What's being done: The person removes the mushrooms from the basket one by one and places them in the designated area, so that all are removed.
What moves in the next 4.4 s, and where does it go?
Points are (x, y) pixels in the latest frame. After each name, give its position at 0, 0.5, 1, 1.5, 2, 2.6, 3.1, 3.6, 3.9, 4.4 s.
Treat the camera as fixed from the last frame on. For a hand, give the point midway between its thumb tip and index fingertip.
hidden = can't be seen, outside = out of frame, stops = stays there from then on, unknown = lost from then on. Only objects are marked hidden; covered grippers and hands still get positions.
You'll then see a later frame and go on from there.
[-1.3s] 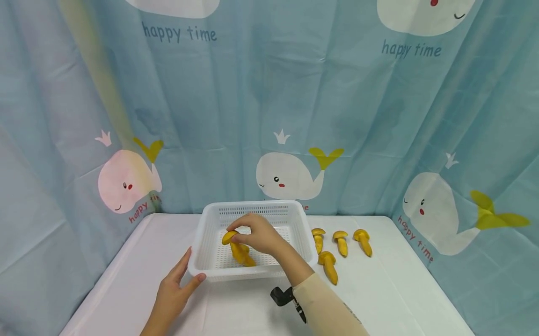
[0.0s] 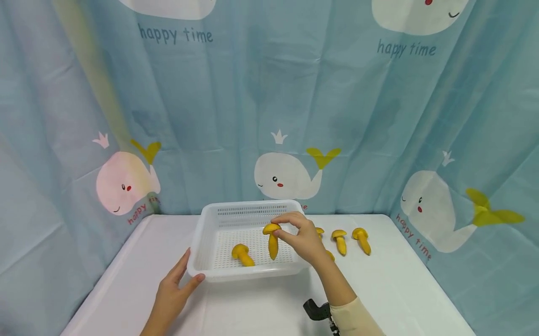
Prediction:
yellow mushroom: (273, 240) (292, 246) (315, 250) (331, 251) (341, 253) (347, 256) (351, 261) (352, 265) stops
right hand: (266, 229) (287, 235) (310, 239) (327, 243) (336, 242) (343, 244) (346, 249) (345, 254) stops

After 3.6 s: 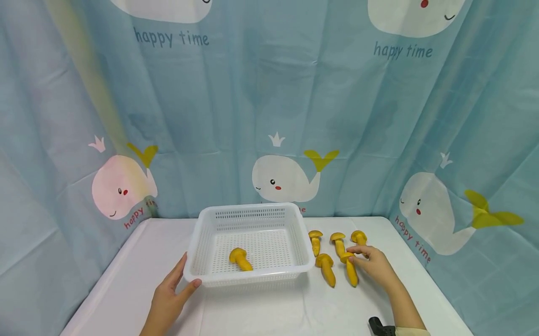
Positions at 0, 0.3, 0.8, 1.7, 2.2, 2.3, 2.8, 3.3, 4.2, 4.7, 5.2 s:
right hand: (344, 257) (343, 257) (342, 256) (341, 257) (342, 256) (343, 255) (342, 249) (333, 245) (293, 224) (260, 222) (237, 226)

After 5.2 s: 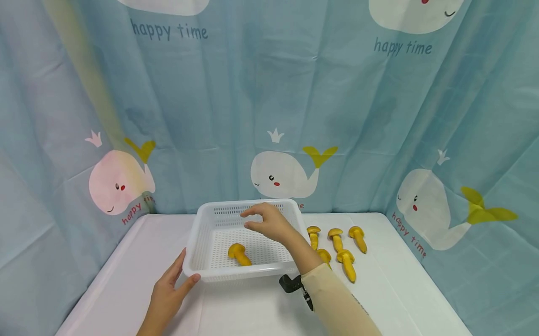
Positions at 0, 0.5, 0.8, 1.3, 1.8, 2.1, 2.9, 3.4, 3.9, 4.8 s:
yellow mushroom: (240, 255) (240, 255) (240, 255) (240, 255) (240, 255) (239, 255) (239, 255) (237, 250) (234, 245) (243, 240)
right hand: (236, 223) (223, 230) (220, 233) (222, 242) (224, 247) (226, 249) (226, 250) (224, 241) (223, 236) (234, 227)

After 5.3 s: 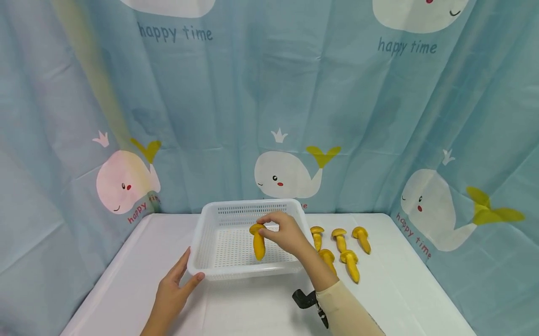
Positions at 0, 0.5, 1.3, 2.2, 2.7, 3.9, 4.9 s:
yellow mushroom: (259, 241) (275, 242) (301, 249) (331, 255) (338, 255) (357, 253) (367, 253)
right hand: (252, 229) (270, 230) (296, 236) (328, 242) (335, 242) (351, 240) (363, 240)

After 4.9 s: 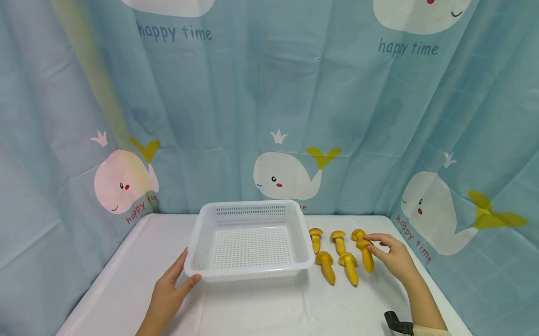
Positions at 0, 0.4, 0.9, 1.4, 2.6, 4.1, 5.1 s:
yellow mushroom: (366, 256) (370, 259) (371, 262) (370, 265) stops
right hand: (362, 242) (364, 245) (365, 249) (365, 252) stops

